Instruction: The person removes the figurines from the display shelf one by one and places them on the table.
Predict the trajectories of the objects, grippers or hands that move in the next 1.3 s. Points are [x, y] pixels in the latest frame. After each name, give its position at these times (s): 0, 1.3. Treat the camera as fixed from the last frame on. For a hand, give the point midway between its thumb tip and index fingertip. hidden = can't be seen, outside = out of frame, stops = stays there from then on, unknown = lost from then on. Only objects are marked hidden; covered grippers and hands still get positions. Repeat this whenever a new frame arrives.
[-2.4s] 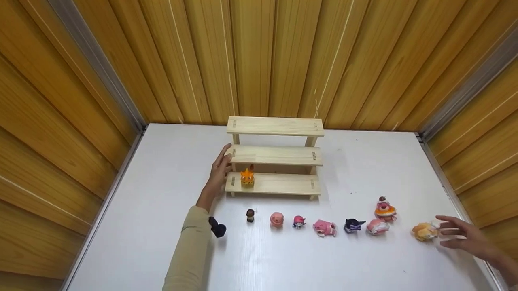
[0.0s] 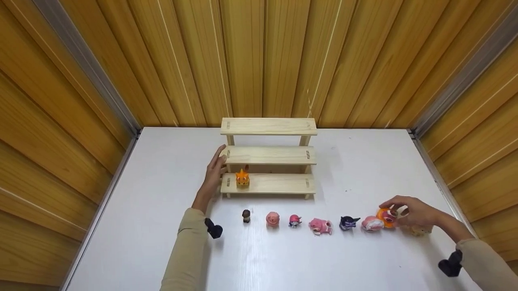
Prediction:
right hand: [391, 218] [387, 202]

